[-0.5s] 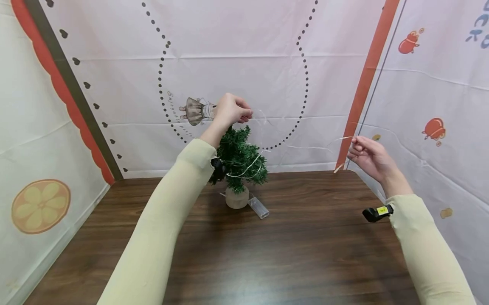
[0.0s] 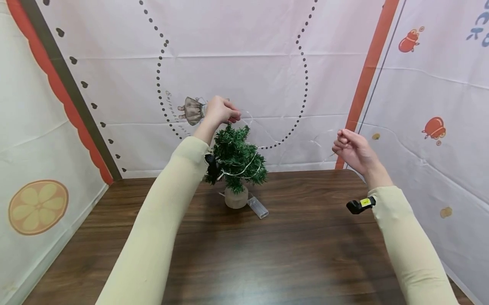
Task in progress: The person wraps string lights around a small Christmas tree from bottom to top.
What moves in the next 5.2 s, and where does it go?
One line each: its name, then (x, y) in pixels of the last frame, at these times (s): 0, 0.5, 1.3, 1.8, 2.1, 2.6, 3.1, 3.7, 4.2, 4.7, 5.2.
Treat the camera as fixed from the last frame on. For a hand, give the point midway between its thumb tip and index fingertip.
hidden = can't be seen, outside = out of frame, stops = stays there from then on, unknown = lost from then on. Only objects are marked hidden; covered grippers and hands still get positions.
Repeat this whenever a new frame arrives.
left hand: (237, 114) (222, 117) (214, 118) (210, 118) (208, 124) (202, 129) (199, 126) (191, 134) (192, 151) (202, 157) (208, 157)
right hand: (340, 133) (333, 122) (327, 115) (318, 112) (309, 113) (304, 114) (296, 115) (292, 139) (305, 148) (319, 142) (326, 134)

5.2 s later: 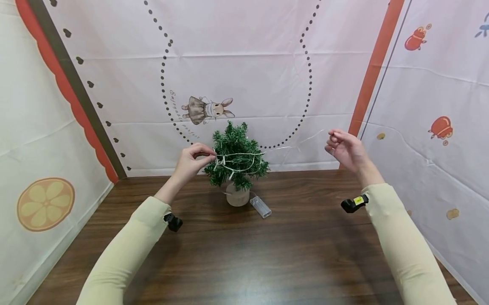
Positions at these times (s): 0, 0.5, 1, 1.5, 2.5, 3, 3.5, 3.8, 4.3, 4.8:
white string lights: (252, 154) (252, 155) (252, 158) (260, 156) (259, 153) (255, 148) (254, 149) (253, 149) (244, 147) (241, 149)
left hand: (211, 156) (207, 147) (249, 116) (288, 140) (284, 141) (261, 119) (247, 112) (238, 113) (227, 117) (218, 122)
right hand: (330, 134) (329, 130) (317, 123) (314, 119) (306, 114) (301, 116) (288, 119) (281, 121) (273, 124) (266, 124)

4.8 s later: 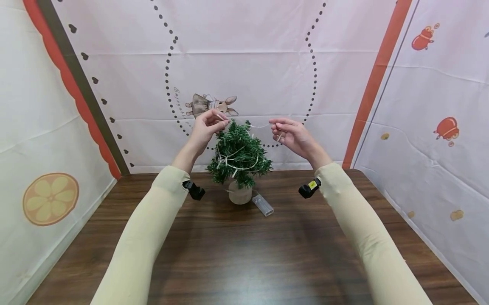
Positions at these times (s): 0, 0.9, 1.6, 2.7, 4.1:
left hand: (222, 119) (221, 134) (222, 138) (216, 129) (218, 136)
right hand: (270, 123) (278, 135) (280, 145) (280, 140) (261, 139)

